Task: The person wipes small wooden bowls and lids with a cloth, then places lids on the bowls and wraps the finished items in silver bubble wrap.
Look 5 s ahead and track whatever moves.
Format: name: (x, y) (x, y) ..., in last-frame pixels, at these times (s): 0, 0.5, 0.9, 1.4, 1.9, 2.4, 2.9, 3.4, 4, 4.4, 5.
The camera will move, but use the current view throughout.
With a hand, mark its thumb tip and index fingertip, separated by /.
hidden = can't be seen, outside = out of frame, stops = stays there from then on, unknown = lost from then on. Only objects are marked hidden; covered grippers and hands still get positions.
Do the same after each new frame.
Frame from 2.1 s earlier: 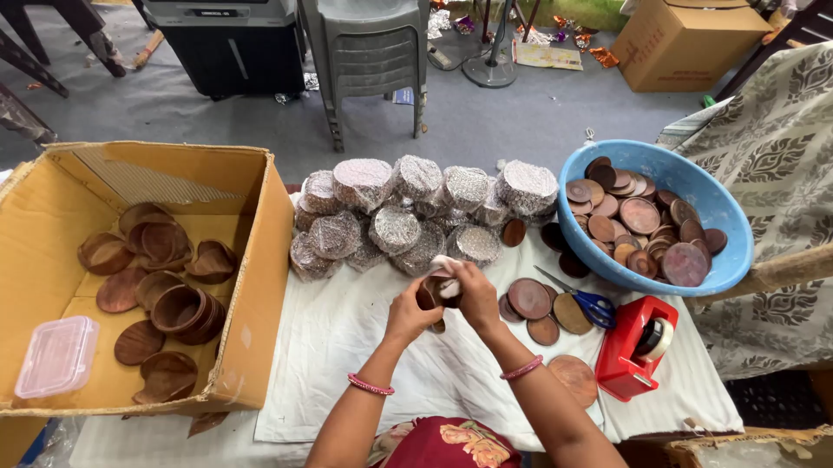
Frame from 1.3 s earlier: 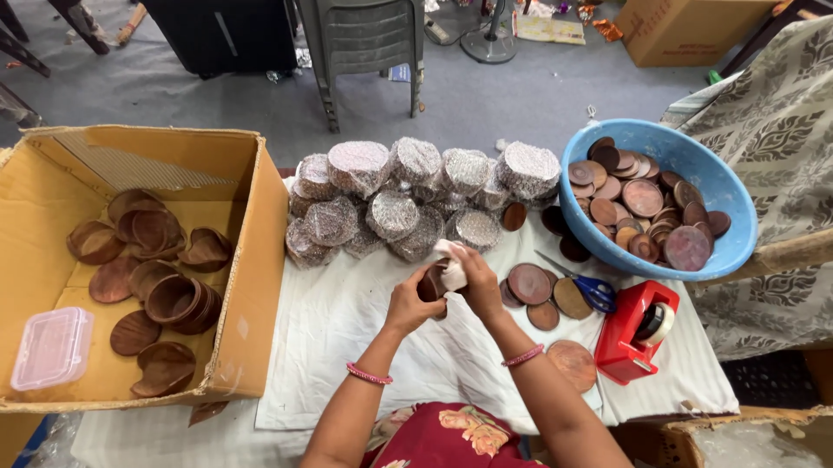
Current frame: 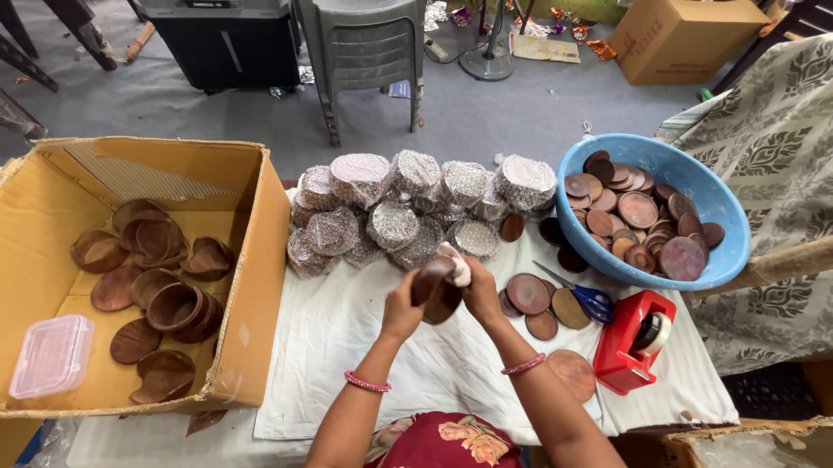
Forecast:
notched wooden bowl: (436, 291) (434, 304) (423, 267) (429, 282) (415, 309) (395, 298) stops
white wiping cloth: (456, 265) (436, 274) (457, 282) (431, 279) (467, 320) (514, 286) (512, 293) (492, 290) (436, 323) (491, 331) (470, 294)
round reddish wooden lid: (527, 294) (527, 294) (527, 294) (527, 294) (527, 294) (531, 293) (509, 308) (479, 307) (438, 305) (429, 299) (483, 285)
left hand: (427, 300)/(423, 268) (441, 312)/(431, 286) (436, 284)/(405, 252) (411, 267)/(411, 265) (402, 283)/(399, 292) (468, 293)/(456, 282) (478, 283)/(486, 290) (454, 279)/(475, 285) (408, 282)/(440, 275) (395, 277)/(426, 267) (445, 272)/(479, 263)
right hand: (447, 275)/(453, 255) (447, 280)/(433, 264) (452, 288)/(469, 271) (423, 330)/(428, 280) (488, 303)/(490, 298) (513, 309)/(524, 279) (523, 316)/(522, 298) (490, 310)/(498, 282) (452, 343)/(443, 334) (500, 293)/(492, 281) (473, 325)/(468, 305)

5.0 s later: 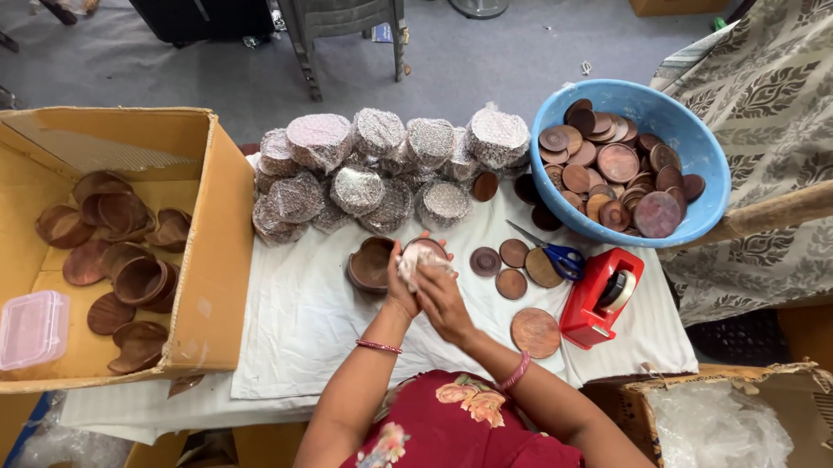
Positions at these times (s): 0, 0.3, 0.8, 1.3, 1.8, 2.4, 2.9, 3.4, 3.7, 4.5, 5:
white wiping cloth: (418, 264) (421, 259) (428, 272) (411, 266) (399, 262) (420, 230) (408, 256) (405, 269) (396, 268) (400, 266) (422, 242)
round reddish wooden lid: (424, 256) (441, 253) (428, 259) (422, 263) (415, 262) (407, 261) (405, 246) (402, 262) (411, 257) (406, 256) (410, 269)
left hand: (394, 242)/(428, 233) (402, 242)/(438, 229) (406, 241)/(430, 232) (397, 243)/(429, 242) (388, 245)/(417, 242) (401, 235)/(425, 230) (385, 229)/(417, 233) (381, 250)/(410, 249) (387, 251)/(409, 251) (385, 252)/(411, 251) (396, 254)/(416, 247)
right hand: (421, 294)/(416, 275) (426, 289)/(418, 271) (439, 298)/(426, 282) (416, 292)/(407, 278) (403, 283)/(398, 271) (418, 257)/(417, 233) (406, 287)/(403, 266) (412, 297)/(398, 279) (404, 296)/(403, 264) (406, 295)/(395, 273) (419, 269)/(415, 246)

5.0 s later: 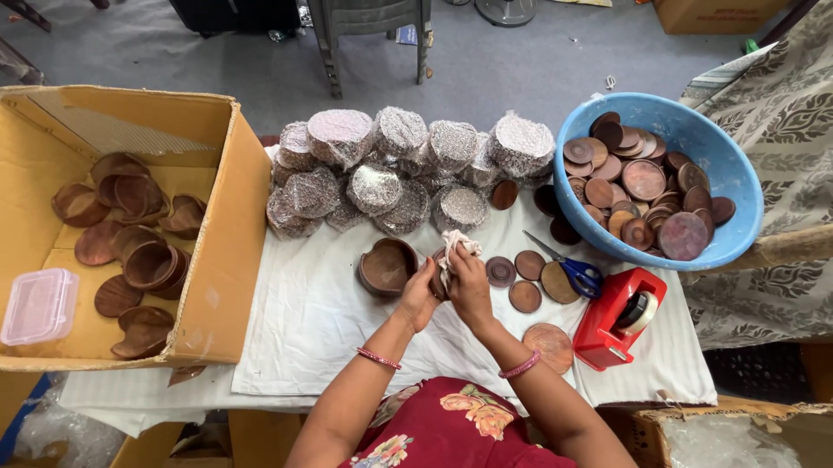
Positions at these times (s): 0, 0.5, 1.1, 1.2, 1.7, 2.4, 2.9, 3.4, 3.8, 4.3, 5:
white wiping cloth: (456, 248) (456, 255) (456, 252) (457, 257) (439, 281) (457, 271) (453, 272) (454, 267) (459, 275) (449, 264) (451, 270)
left hand: (427, 258)/(447, 253) (427, 257)/(447, 247) (428, 253)/(445, 245) (424, 253)/(442, 243) (424, 266)/(442, 269) stops
right hand: (450, 275)/(449, 252) (454, 279)/(452, 256) (445, 278)/(448, 253) (448, 282)/(451, 255) (443, 309)/(434, 286) (455, 298)/(448, 282) (454, 296)/(448, 279) (451, 295)/(448, 282) (460, 305)/(456, 294) (456, 290)/(442, 266) (445, 289)/(449, 264)

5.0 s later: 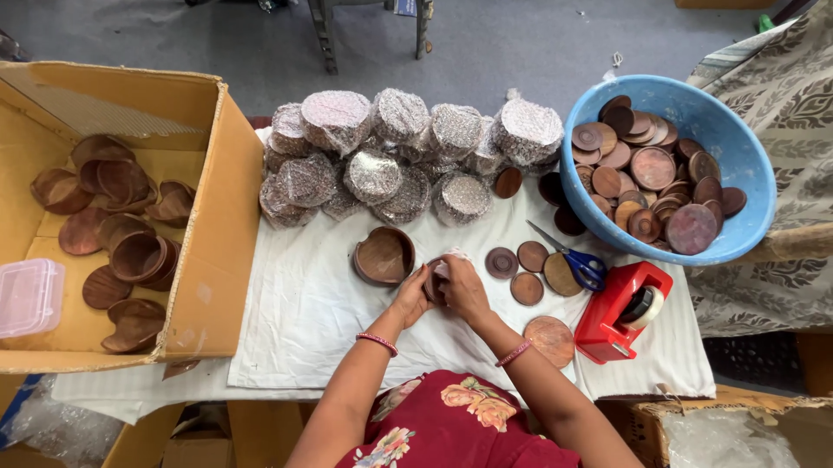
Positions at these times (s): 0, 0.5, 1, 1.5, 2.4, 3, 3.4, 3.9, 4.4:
white wiping cloth: (450, 261) (455, 258) (452, 258) (436, 270) (439, 264) (436, 288) (473, 275) (463, 254) (440, 266)
right hand: (444, 281)/(448, 255) (448, 281)/(444, 267) (442, 282)/(436, 264) (437, 289)/(439, 261) (444, 287)/(436, 258) (440, 321)/(429, 304) (461, 269)/(467, 254) (451, 263)/(455, 248) (442, 291)/(437, 272)

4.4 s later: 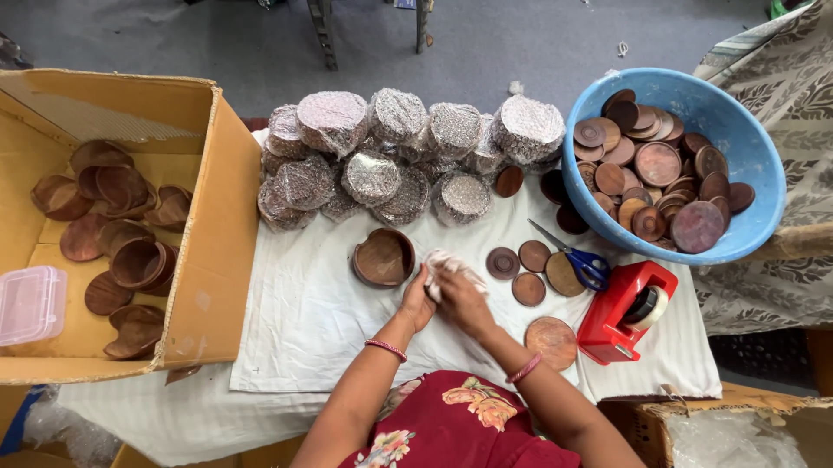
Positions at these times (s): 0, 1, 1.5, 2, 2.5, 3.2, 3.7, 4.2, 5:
white wiping cloth: (441, 269) (448, 324) (440, 284) (452, 267) (439, 279) (438, 280) (435, 283) (445, 268) (464, 249)
round reddish wooden lid: (437, 279) (447, 280) (443, 276) (443, 286) (438, 281) (435, 284) (437, 283) (439, 282) (446, 247)
left hand: (422, 264)/(441, 264) (426, 264)/(449, 266) (423, 264)/(445, 266) (425, 268)/(444, 268) (424, 267)/(443, 265) (422, 266)/(444, 267) (416, 262)/(443, 262) (423, 264)/(446, 262) (420, 241)/(447, 231)
right hand: (443, 294)/(438, 275) (452, 318)/(441, 309) (442, 301)/(433, 280) (453, 286)/(444, 269) (451, 286)/(447, 266) (449, 287)/(448, 263) (440, 301)/(433, 275) (448, 275)/(448, 254) (460, 266)/(462, 241)

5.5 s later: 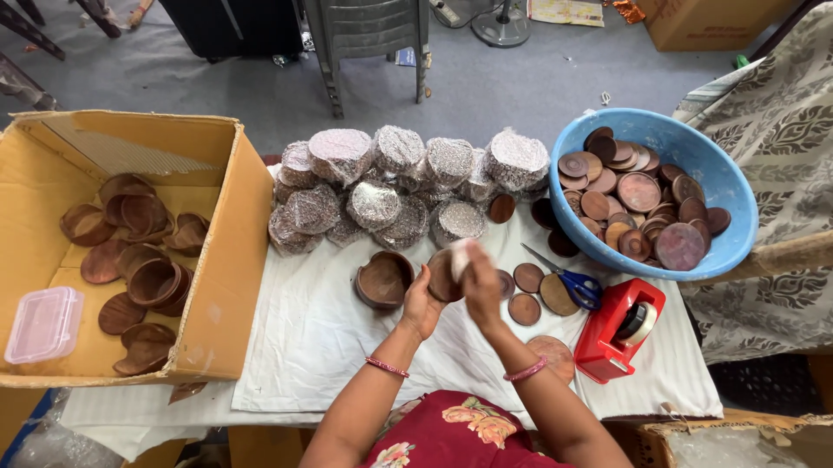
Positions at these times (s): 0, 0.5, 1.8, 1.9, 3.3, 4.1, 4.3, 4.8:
white wiping cloth: (459, 257) (467, 277) (440, 270) (440, 279) (465, 286) (471, 308) (456, 327) (451, 275)
round reddish wooden lid: (446, 274) (447, 286) (432, 279) (443, 272) (446, 292) (461, 274) (447, 262) (457, 274)
left hand: (422, 264)/(446, 257) (418, 269)/(439, 264) (412, 255)/(446, 250) (406, 250)/(449, 248) (454, 283)/(452, 272) (460, 273)/(454, 265) (442, 260)/(437, 253) (430, 259)/(461, 263)
right hand: (474, 263)/(477, 242) (464, 262)/(459, 260) (434, 295)/(436, 265) (422, 316)/(419, 283) (464, 286)/(462, 281) (471, 279)/(465, 274) (456, 294)/(447, 291) (437, 304)/(436, 276)

